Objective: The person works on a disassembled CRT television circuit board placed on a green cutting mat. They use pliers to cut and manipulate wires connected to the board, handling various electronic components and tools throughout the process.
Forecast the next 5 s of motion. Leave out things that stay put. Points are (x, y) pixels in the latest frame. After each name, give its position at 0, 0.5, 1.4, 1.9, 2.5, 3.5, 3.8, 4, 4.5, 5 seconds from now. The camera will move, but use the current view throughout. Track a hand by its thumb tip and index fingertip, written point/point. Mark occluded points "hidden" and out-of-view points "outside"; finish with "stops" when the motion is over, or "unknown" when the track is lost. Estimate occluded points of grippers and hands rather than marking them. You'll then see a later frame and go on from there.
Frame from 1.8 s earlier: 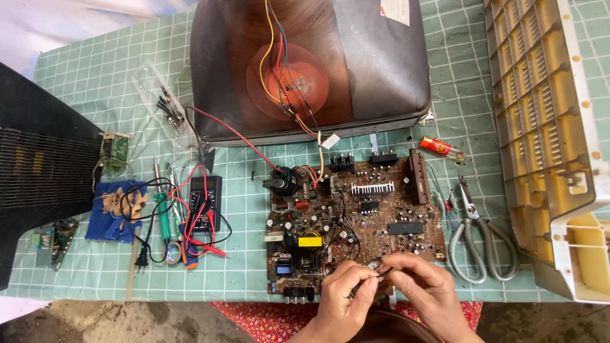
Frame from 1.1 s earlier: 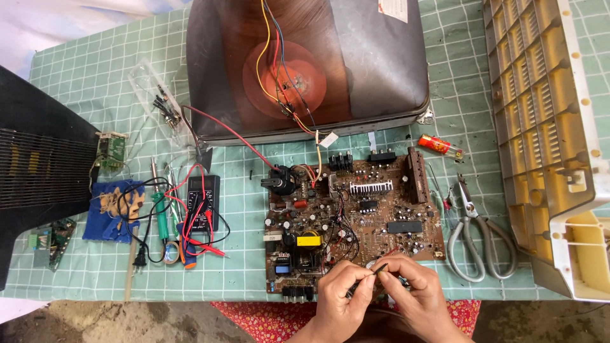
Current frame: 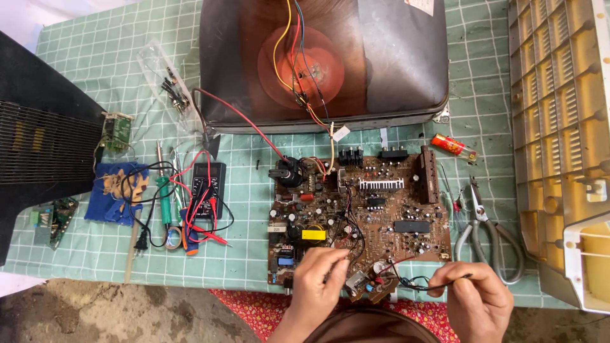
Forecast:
small brown circuit board with wires: (373, 284) (387, 283) (393, 287) (400, 289) (395, 284) (414, 288) (382, 294) (366, 286) (370, 270) (366, 276)
bundle of thin wires: (352, 235) (352, 235) (352, 235) (352, 235) (352, 235) (352, 232) (339, 238) (336, 231) (342, 241) (356, 242)
left hand: (346, 262)/(348, 253) (391, 274)/(384, 263) (385, 281)/(386, 280) (387, 283)/(388, 278) (358, 265)/(360, 258) (339, 231)/(335, 210) (334, 231)/(335, 211) (333, 233)/(330, 212) (343, 245)/(342, 228) (348, 253)/(348, 237)
right hand: (460, 283)/(450, 276) (448, 279)/(443, 272) (520, 246)/(513, 243) (391, 305)/(395, 255) (403, 294)/(409, 256) (429, 308)/(433, 275) (398, 309)/(400, 288) (381, 297)/(385, 275) (385, 277)/(378, 243) (376, 230)/(375, 216)

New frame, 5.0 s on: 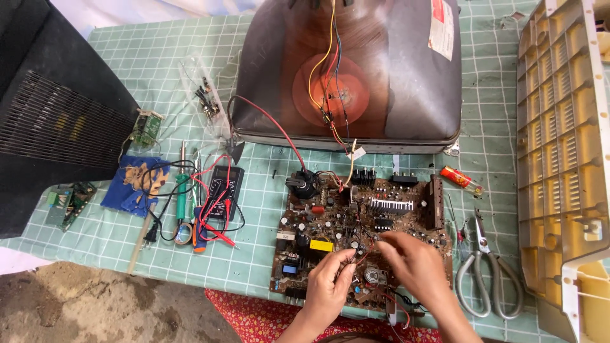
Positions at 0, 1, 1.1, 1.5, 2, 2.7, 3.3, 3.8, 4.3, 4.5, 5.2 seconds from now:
bundle of thin wires: (360, 257) (371, 247) (370, 247) (371, 251) (372, 257) (367, 229) (377, 228) (377, 229) (372, 228) (373, 226) (376, 225)
left hand: (352, 266)/(354, 250) (364, 232)/(364, 229) (363, 230)/(363, 229) (368, 230)/(364, 223) (364, 236)/(360, 219) (363, 231)/(366, 221) (369, 230)/(369, 223) (370, 231)/(370, 223) (369, 230)/(368, 225) (369, 230)/(367, 226) (364, 228)/(364, 226)
right hand: (381, 247)/(381, 235) (379, 245)/(377, 252) (379, 245)/(380, 254) (380, 257)/(373, 259) (380, 266)/(380, 271) (369, 232)/(371, 227) (384, 229)/(382, 229) (385, 230)/(381, 228) (374, 231)/(373, 232) (376, 231)/(373, 233) (407, 226)/(407, 222)

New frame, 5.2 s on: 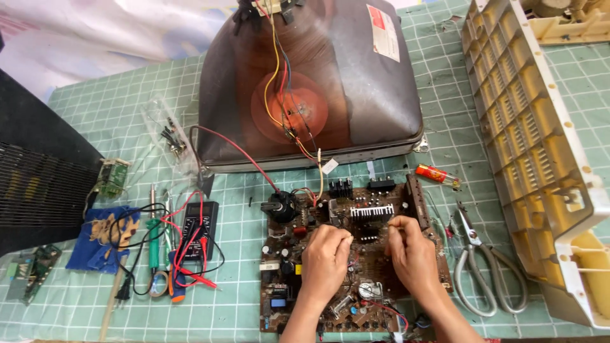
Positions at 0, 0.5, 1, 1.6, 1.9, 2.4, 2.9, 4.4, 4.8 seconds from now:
grey-handled scissors: (479, 255) (479, 249) (471, 251) (420, 263) (418, 250) (414, 244) (412, 244) (414, 249) (415, 252)
right hand: (392, 230)/(391, 226) (461, 276)/(479, 255) (470, 279)/(496, 252) (418, 295)/(424, 239) (413, 275)/(418, 224) (425, 258)/(411, 220) (421, 256)/(408, 224) (419, 270)/(410, 232) (419, 273)/(411, 235)

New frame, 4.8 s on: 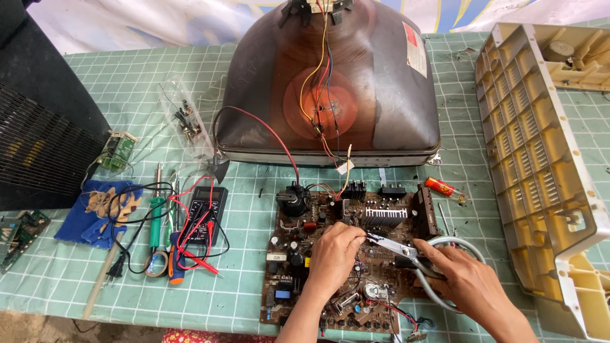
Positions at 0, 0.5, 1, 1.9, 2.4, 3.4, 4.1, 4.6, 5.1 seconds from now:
grey-handled scissors: (419, 258) (419, 259) (423, 262) (416, 249) (415, 248) (391, 266) (384, 258) stops
bundle of thin wires: (367, 234) (367, 235) (366, 234) (365, 233) (364, 232) (356, 227) (348, 224) stops
left hand: (361, 241)/(363, 233) (362, 241)/(363, 234) (361, 241)/(362, 234) (361, 241)/(362, 234) (360, 241)/(361, 233) (355, 234)/(356, 229) (348, 230)/(353, 231) (345, 226)/(350, 232) (350, 227)/(349, 240)
right hand: (421, 279)/(417, 241) (424, 281)/(417, 242) (414, 303)/(424, 239) (422, 270)/(416, 232) (423, 268)/(415, 229) (381, 288)/(394, 248) (379, 278)/(385, 241) (383, 278)/(389, 238) (386, 275)/(387, 240)

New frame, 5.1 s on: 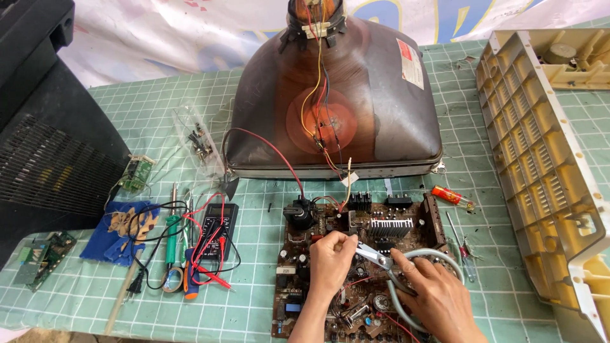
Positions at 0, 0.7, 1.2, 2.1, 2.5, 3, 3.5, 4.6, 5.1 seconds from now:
grey-handled scissors: (393, 267) (396, 262) (393, 263) (389, 264) (389, 264) (390, 264) (392, 264) (415, 271) (407, 275)
bundle of thin wires: (356, 239) (347, 233) (348, 231) (347, 232) (347, 232) (347, 232) (350, 230) (368, 242) (367, 238)
left hand: (356, 238)/(356, 251) (346, 234)/(353, 241) (346, 229)/(353, 240) (345, 231)/(353, 240) (345, 230)/(353, 241) (345, 231)/(353, 240) (347, 234)/(356, 236) (371, 254)/(372, 255) (369, 249)/(369, 245)
right hand: (396, 286)/(394, 250) (396, 281)/(398, 246) (392, 280)/(392, 246) (389, 284)/(388, 246) (389, 283)/(389, 249) (391, 284)/(390, 249) (392, 283)/(392, 248) (417, 294)/(414, 255) (400, 299)/(403, 258)

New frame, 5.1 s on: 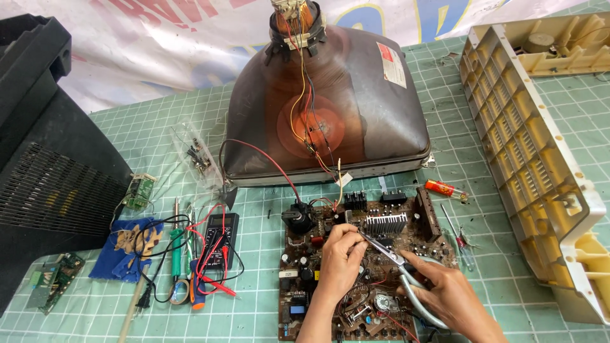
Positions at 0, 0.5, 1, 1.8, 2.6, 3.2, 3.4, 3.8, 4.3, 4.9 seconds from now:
grey-handled scissors: (404, 268) (407, 268) (417, 270) (427, 269) (401, 263) (391, 264) (391, 262) stops
bundle of thin wires: (362, 234) (366, 236) (369, 237) (371, 230) (354, 231) (348, 230) stops
left hand: (365, 245)/(365, 241) (363, 243)/(367, 244) (366, 246)/(368, 243) (361, 245)/(367, 229) (353, 236)/(358, 240) (349, 235)/(354, 240) (350, 236)/(354, 241) (349, 236)/(352, 241) (348, 235)/(352, 238) (343, 234)/(352, 239)
right hand: (399, 291)/(399, 251) (401, 291)/(401, 251) (413, 287)/(407, 255) (424, 284)/(419, 254) (387, 299)/(403, 245) (383, 289)/(393, 246) (383, 285)/(391, 245) (384, 282)/(387, 244) (381, 282)/(385, 244) (380, 286)/(383, 243)

